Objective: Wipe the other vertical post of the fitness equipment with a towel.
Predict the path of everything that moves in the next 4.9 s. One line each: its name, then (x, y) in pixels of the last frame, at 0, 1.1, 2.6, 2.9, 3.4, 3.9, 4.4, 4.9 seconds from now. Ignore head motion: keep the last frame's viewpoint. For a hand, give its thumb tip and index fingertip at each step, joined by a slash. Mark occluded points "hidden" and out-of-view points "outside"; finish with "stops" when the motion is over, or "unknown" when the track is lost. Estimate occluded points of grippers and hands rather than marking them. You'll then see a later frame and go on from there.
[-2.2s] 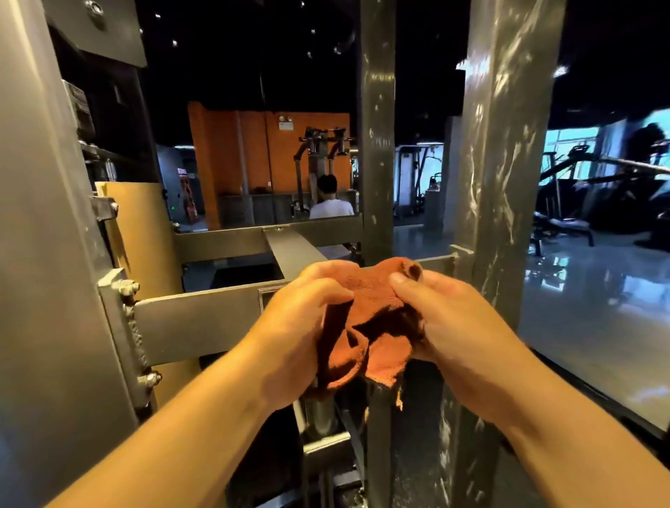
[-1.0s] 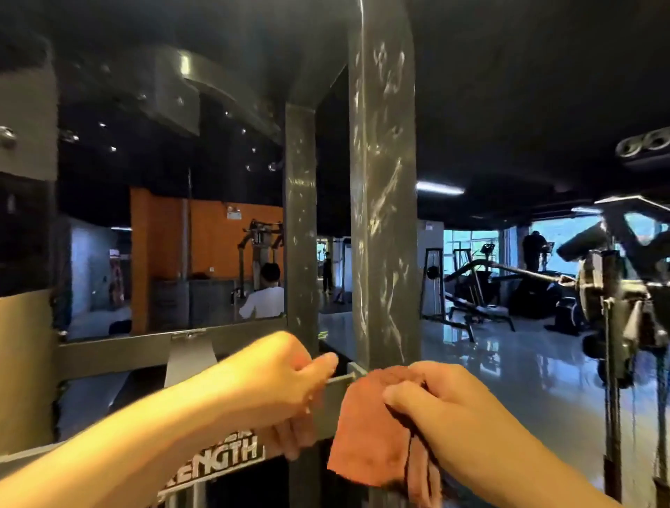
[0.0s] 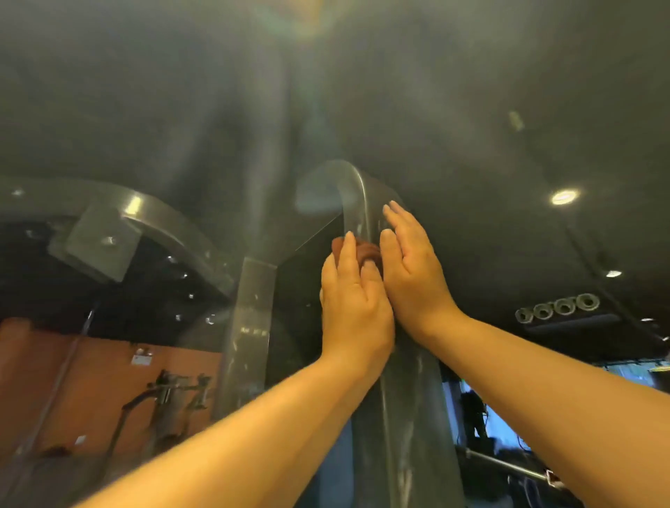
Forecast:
reddish-brown towel: (358, 255) (359, 207) (360, 221) (358, 253) (353, 285) (357, 294) (363, 335) (365, 333)
left hand: (366, 259)/(348, 227) (356, 207)/(359, 194) (368, 226)/(367, 214) (363, 257)/(372, 243) (357, 292)/(363, 268) (359, 302)/(369, 278) (359, 350)/(362, 314) (365, 350)/(362, 311)
right hand: (388, 231)/(387, 205) (383, 239)/(380, 207) (384, 243)/(376, 211) (384, 244)/(376, 212) (379, 285)/(373, 247) (381, 288)/(376, 252) (385, 327)/(379, 284) (384, 329)/(380, 284)

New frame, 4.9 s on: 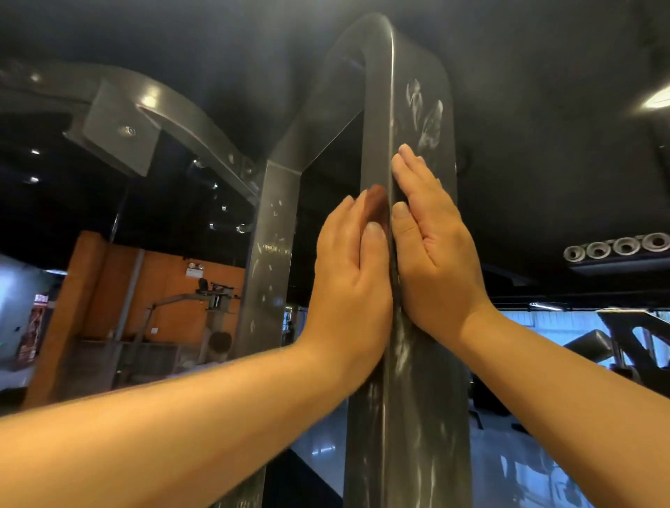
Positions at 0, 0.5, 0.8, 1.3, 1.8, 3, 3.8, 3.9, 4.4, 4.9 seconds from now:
reddish-brown towel: (375, 209) (375, 262) (375, 244) (367, 274) (369, 317) (370, 355) (365, 475) (362, 450) outside outside
left hand: (373, 225)/(374, 187) (368, 286)/(368, 238) (368, 261)/(378, 220) (363, 293)/(366, 248) (366, 343)/(361, 286) (363, 389)/(354, 318) (380, 505)/(336, 414) (371, 479)/(341, 397) outside outside/(341, 507)
right hand: (398, 206)/(399, 157) (399, 233)/(397, 181) (397, 249)/(401, 198) (392, 277)/(400, 221) (395, 293)/(404, 236) (395, 388)/(405, 315) (380, 399)/(399, 316) (373, 403)/(383, 315) outside/(342, 447) (368, 503)/(347, 448)

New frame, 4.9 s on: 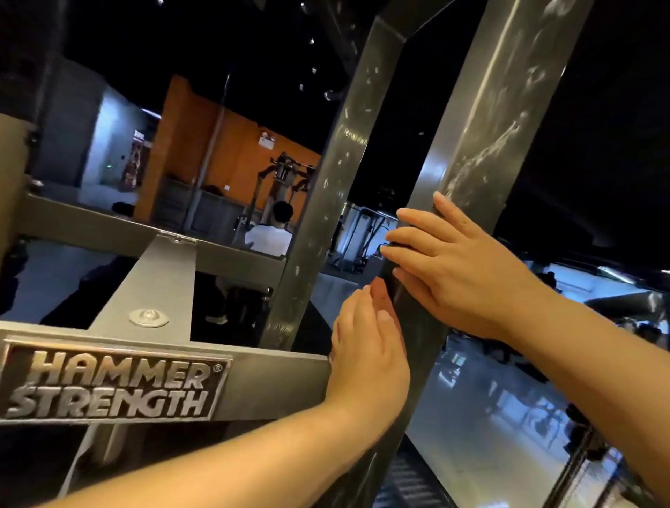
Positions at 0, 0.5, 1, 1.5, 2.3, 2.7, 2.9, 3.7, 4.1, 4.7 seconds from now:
reddish-brown towel: (384, 304) (388, 293) (378, 279) hidden hidden (376, 301) (383, 324) (376, 282) (379, 298) (430, 229)
left hand: (377, 300)/(379, 273) (385, 298)/(382, 265) (380, 285)/(374, 271) (356, 306)/(337, 279) (339, 293)/(336, 265) (379, 314)/(364, 291) (377, 349)/(351, 295) (380, 290)/(393, 297) (393, 309)/(375, 276) (432, 239)/(415, 187)
right hand: (399, 266)/(392, 247) (390, 259)/(389, 248) (388, 265)/(384, 249) (361, 304)/(363, 297) (358, 312)/(353, 304) (392, 260)/(391, 250) (393, 258)/(391, 254) (395, 259)/(395, 254) (395, 262)/(395, 261) (441, 242)/(428, 190)

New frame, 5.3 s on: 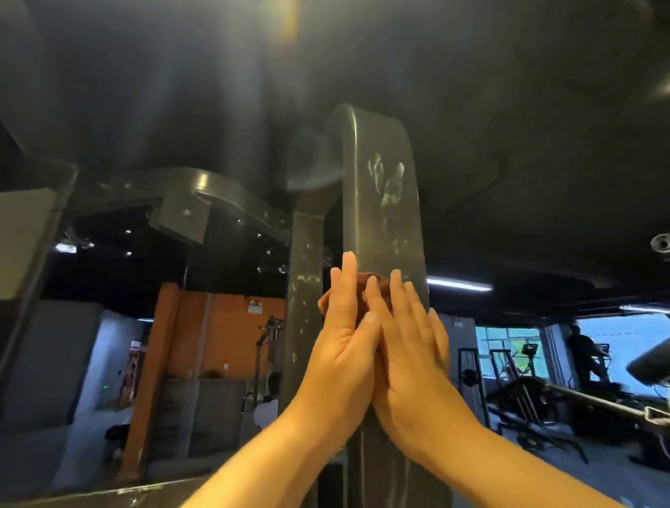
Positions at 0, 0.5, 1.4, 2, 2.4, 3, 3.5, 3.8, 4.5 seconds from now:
reddish-brown towel: (363, 295) (375, 292) (372, 213) (383, 185) (371, 192) (379, 215) (378, 182) (381, 189) (385, 179)
left hand: (377, 311)/(354, 252) (357, 281)/(380, 234) (353, 190)/(357, 166) (359, 168)/(358, 148) (354, 175)/(358, 154) (355, 179)/(351, 151) stops
right hand: (362, 343)/(374, 277) (380, 305)/(369, 262) (369, 224)/(371, 201) (385, 172)/(379, 155) (375, 184)/(364, 162) (380, 211)/(366, 187) (382, 176)/(374, 156) (384, 183)/(376, 158) (387, 172)/(382, 153)

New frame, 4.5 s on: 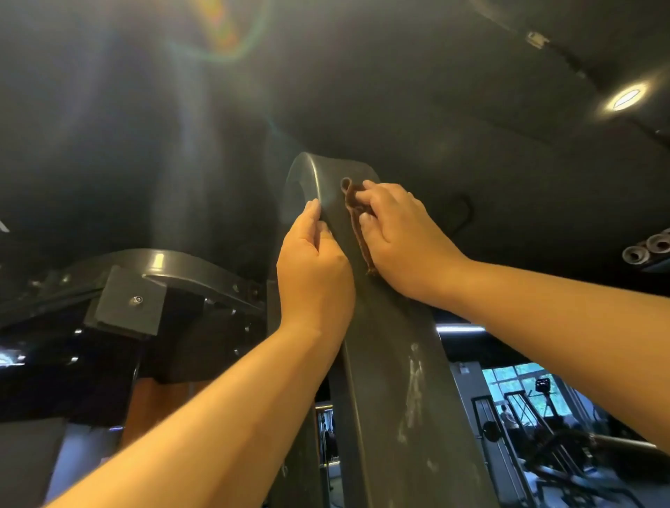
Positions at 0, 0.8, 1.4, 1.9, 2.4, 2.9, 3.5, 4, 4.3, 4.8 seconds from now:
reddish-brown towel: (360, 224) (367, 253) (373, 278) (373, 285) (368, 294) (381, 297) (392, 359) (410, 379) (401, 406) (402, 361)
left hand: (322, 226)/(309, 197) (321, 231)/(311, 203) (334, 264)/(315, 227) (339, 280)/(319, 232) (340, 303)/(329, 241) (343, 298)/(325, 247) (339, 309)/(323, 266) (344, 323)/(326, 274) (342, 330)/(322, 281) (343, 329)/(323, 282)
right hand: (362, 214)/(352, 195) (369, 251)/(352, 214) (374, 274)/(363, 236) (375, 278)/(363, 244) (373, 291)/(364, 250) (383, 298)/(371, 256) (394, 364)/(372, 307) (414, 391)/(395, 326) (402, 440)/(385, 361) (400, 367)/(389, 317)

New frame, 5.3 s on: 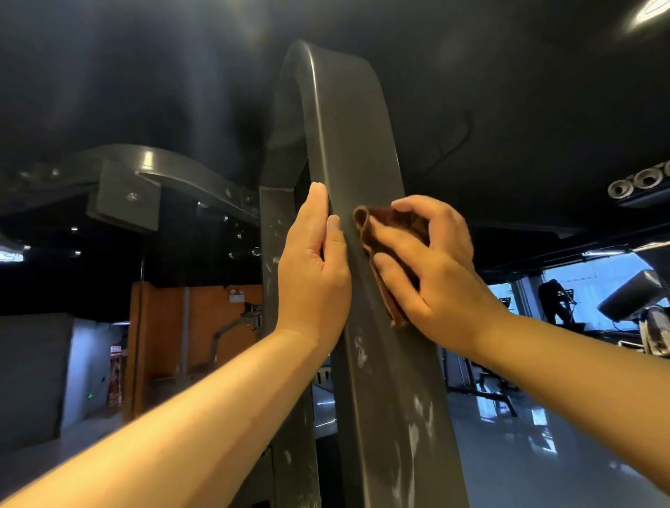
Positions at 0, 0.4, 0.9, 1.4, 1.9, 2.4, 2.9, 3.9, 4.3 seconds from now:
reddish-brown towel: (389, 253) (381, 279) (383, 290) (370, 262) (378, 268) (377, 280) (391, 309) (400, 385) (393, 401)
left hand: (334, 222)/(316, 181) (338, 228)/(318, 186) (337, 247)/(319, 203) (339, 252)/(320, 207) (336, 251)/(324, 207) (339, 275)/(325, 231) (346, 321)/(350, 283) (349, 386)/(329, 329) (355, 421)/(334, 357)
right hand: (381, 255)/(375, 221) (378, 291)/(365, 244) (377, 308)/(361, 261) (366, 284)/(354, 238) (373, 287)/(365, 242) (372, 290)/(363, 246) (387, 318)/(374, 270) (397, 399)/(374, 346) (390, 430)/(364, 377)

